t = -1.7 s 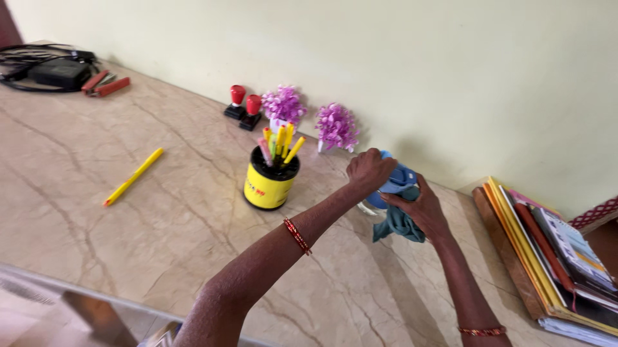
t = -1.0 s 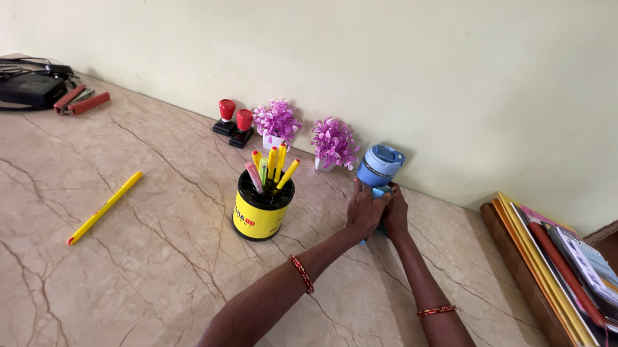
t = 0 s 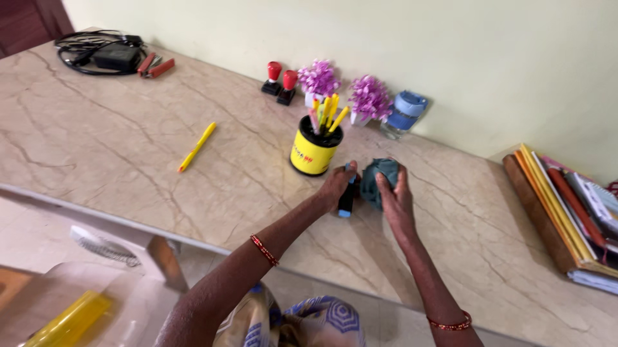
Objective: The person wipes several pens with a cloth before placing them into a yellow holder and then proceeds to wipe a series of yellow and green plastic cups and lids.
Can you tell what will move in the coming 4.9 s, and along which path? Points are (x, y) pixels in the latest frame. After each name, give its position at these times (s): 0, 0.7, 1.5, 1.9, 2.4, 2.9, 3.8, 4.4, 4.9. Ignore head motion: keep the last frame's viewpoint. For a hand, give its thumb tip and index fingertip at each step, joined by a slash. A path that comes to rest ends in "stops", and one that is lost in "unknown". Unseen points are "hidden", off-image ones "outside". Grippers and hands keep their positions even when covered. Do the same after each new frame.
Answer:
dark teal cloth: (378, 179) (339, 202) (346, 206) (328, 185) (326, 191) (339, 216) (323, 169) (331, 185) (374, 169)
black highlighter with blue cap: (347, 193) (341, 184) (332, 182) (341, 168) (337, 168) (340, 178) (336, 158) (331, 138) (334, 153)
left hand: (353, 162)/(360, 174) (339, 159)/(349, 169) (336, 156)/(347, 171) (336, 161)/(358, 168) (333, 160)/(355, 169) (353, 165)/(358, 170) (331, 136)/(362, 147) (328, 102)/(365, 118) (343, 133)/(333, 126)
right hand: (373, 177)/(379, 164) (329, 219)/(340, 197) (342, 193)/(347, 188) (328, 187)/(346, 164) (323, 201)/(341, 172) (335, 199)/(335, 194) (318, 174)/(331, 151) (324, 177)/(333, 163) (372, 163)/(375, 147)

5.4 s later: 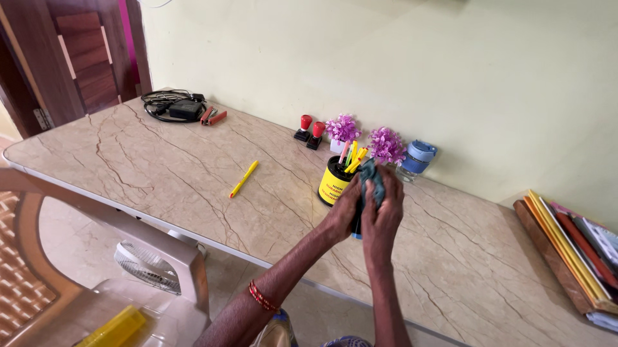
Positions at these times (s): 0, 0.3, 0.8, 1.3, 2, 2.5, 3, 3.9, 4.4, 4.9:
dark teal cloth: (372, 183) (369, 201) (372, 205) (374, 225) (382, 173) (386, 172) (397, 191) (377, 179) (376, 192) (368, 204)
black highlighter with blue cap: (357, 218) (357, 216) (360, 217) (365, 210) (383, 159) (386, 156) (391, 171) (354, 170) (351, 165) (351, 165)
yellow pen with red tip: (244, 179) (244, 179) (244, 179) (244, 179) (244, 179) (244, 179) (244, 179) (244, 179) (244, 179) (262, 172)
yellow and black holder with pens: (337, 182) (337, 182) (337, 182) (337, 182) (339, 180) (339, 185) (344, 187) (323, 185) stops
left hand: (361, 179)/(373, 174) (356, 177)/(371, 176) (358, 186)/(374, 185) (365, 189)/(379, 195) (353, 189)/(347, 154) (344, 192)/(345, 172) (356, 196)/(340, 161) (354, 177)/(355, 146) (317, 166)/(314, 147) (263, 175)/(261, 172)
right hand: (369, 188)/(378, 170) (364, 201)/(374, 183) (364, 206)/(373, 198) (363, 211)/(367, 208) (384, 158)/(391, 163) (385, 157)/(390, 160) (394, 174)/(399, 168) (366, 177)/(382, 144) (365, 184)/(379, 164) (351, 191)/(369, 174)

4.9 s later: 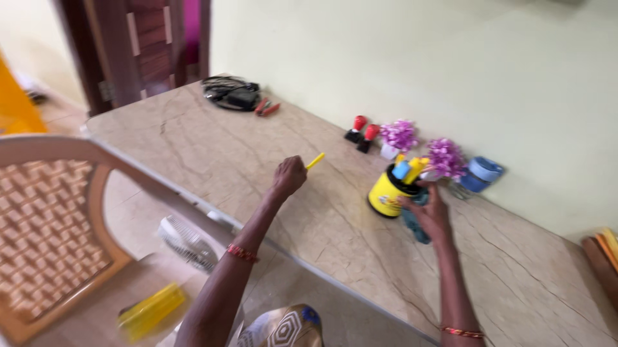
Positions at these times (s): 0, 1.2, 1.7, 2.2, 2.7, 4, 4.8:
dark teal cloth: (415, 216) (392, 236) (403, 239) stops
yellow pen with red tip: (307, 168) (351, 157) (351, 154) (365, 156) (335, 157) (330, 214) (330, 214)
yellow and black holder with pens: (392, 193) (392, 193) (369, 199) (365, 201) (360, 197) (364, 199) (365, 205)
left hand: (305, 169)/(303, 166) (371, 184)/(356, 160) (372, 178)/(357, 161) (378, 172)/(368, 159) (334, 165)/(334, 163) (374, 160)/(378, 150) (379, 159)/(365, 160)
right hand: (398, 200)/(419, 184) (377, 216)/(393, 197) (388, 162)/(378, 157) (380, 162)/(380, 149) (385, 157)/(389, 152) (389, 154)/(392, 146) (388, 166)/(400, 150)

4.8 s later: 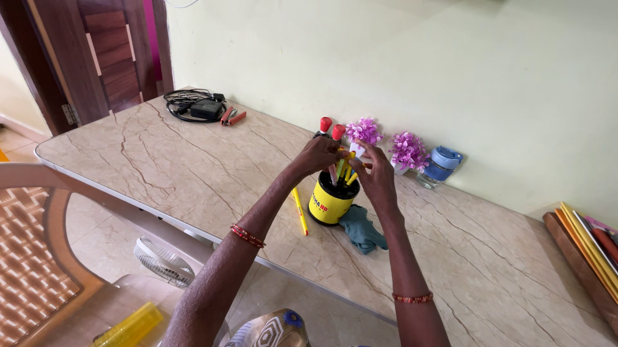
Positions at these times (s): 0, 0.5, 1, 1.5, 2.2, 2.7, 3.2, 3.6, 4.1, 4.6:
dark teal cloth: (361, 229) (361, 229) (346, 213) (336, 223) (381, 183) (391, 173) (385, 212) (367, 222) (394, 137) (407, 171)
yellow pen with red tip: (300, 211) (300, 211) (305, 199) (301, 186) (393, 185) (400, 184) (383, 160) (380, 144) (380, 174) (393, 161)
yellow and black holder with pens: (332, 199) (332, 193) (323, 175) stops
left hand: (345, 153)/(333, 157) (334, 179)/(323, 164) (313, 186)/(300, 182) (302, 198)/(295, 196) (387, 209)/(383, 195) (390, 202)/(387, 200) (377, 186)/(373, 187) (376, 173)/(371, 174) (379, 188)/(374, 189) (382, 187)/(378, 190)
right hand: (351, 159)/(362, 143) (334, 202)/(360, 181) (354, 225)/(360, 209) (345, 223)/(353, 212) (402, 169)/(397, 172) (416, 165)/(406, 165) (391, 199)/(388, 200) (370, 225)/(382, 222) (393, 150)/(389, 147) (408, 171)/(402, 168)

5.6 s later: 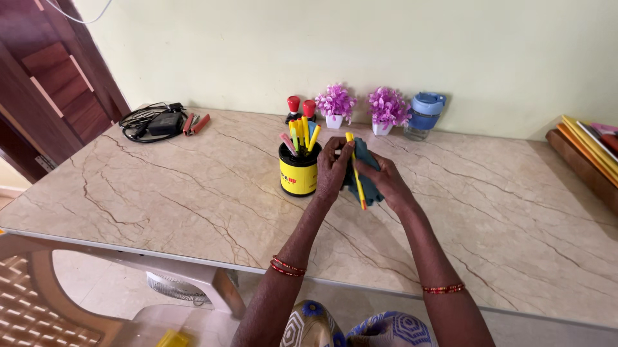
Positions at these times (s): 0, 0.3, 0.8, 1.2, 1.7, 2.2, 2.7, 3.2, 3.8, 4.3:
dark teal cloth: (365, 173) (363, 188) (366, 198) (369, 201) (395, 208) (365, 199) (358, 206) (379, 150) (376, 163) (369, 169)
yellow pen with red tip: (356, 172) (353, 175) (356, 173) (351, 150) (356, 159) (349, 150) (352, 160) (370, 155) (375, 154) (367, 145)
left hand: (352, 143)/(352, 144) (351, 144)/(358, 142) (353, 141)/(357, 150) (349, 138)/(358, 148) (355, 141)/(361, 147) (347, 142)/(360, 144) (349, 149)/(355, 161) (361, 167)/(363, 170) (362, 178)/(362, 170) (363, 164)/(359, 165)
right hand: (360, 160)/(352, 159) (361, 160)/(348, 166) (358, 165)/(350, 174) (358, 167)/(354, 180) (376, 173)/(374, 186) (353, 170)/(350, 176) (362, 225)/(369, 205) (376, 139)/(375, 138) (379, 148)/(372, 150) (376, 147)/(361, 143)

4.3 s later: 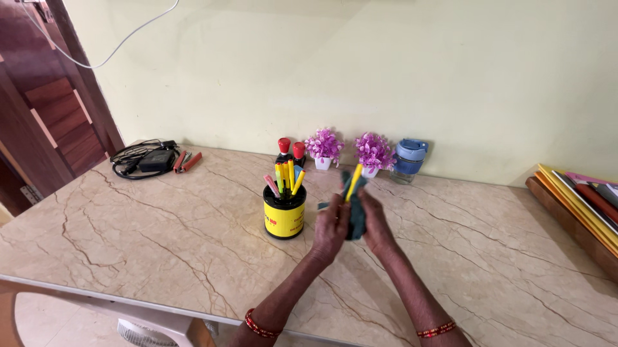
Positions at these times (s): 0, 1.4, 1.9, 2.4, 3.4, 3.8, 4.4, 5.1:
dark teal cloth: (353, 210) (356, 222) (362, 225) (366, 229) (359, 214) (359, 218) (359, 238) (395, 196)
yellow pen with red tip: (351, 187) (349, 199) (348, 197) (351, 203) (344, 188) (352, 200) (344, 188) (386, 195)
left hand: (347, 206)/(344, 206) (344, 170)/(348, 181) (333, 167)/(344, 172) (327, 173)/(332, 172) (339, 170)/(342, 176) (345, 175)/(356, 184) (342, 174)/(350, 184) (376, 200)/(373, 210)
right hand: (360, 189)/(346, 185) (348, 196)/(339, 208) (350, 207)/(343, 215) (352, 210)/(350, 222) (346, 208)/(352, 214) (349, 197)/(348, 210) (344, 214)/(345, 230) (404, 174)/(396, 176)

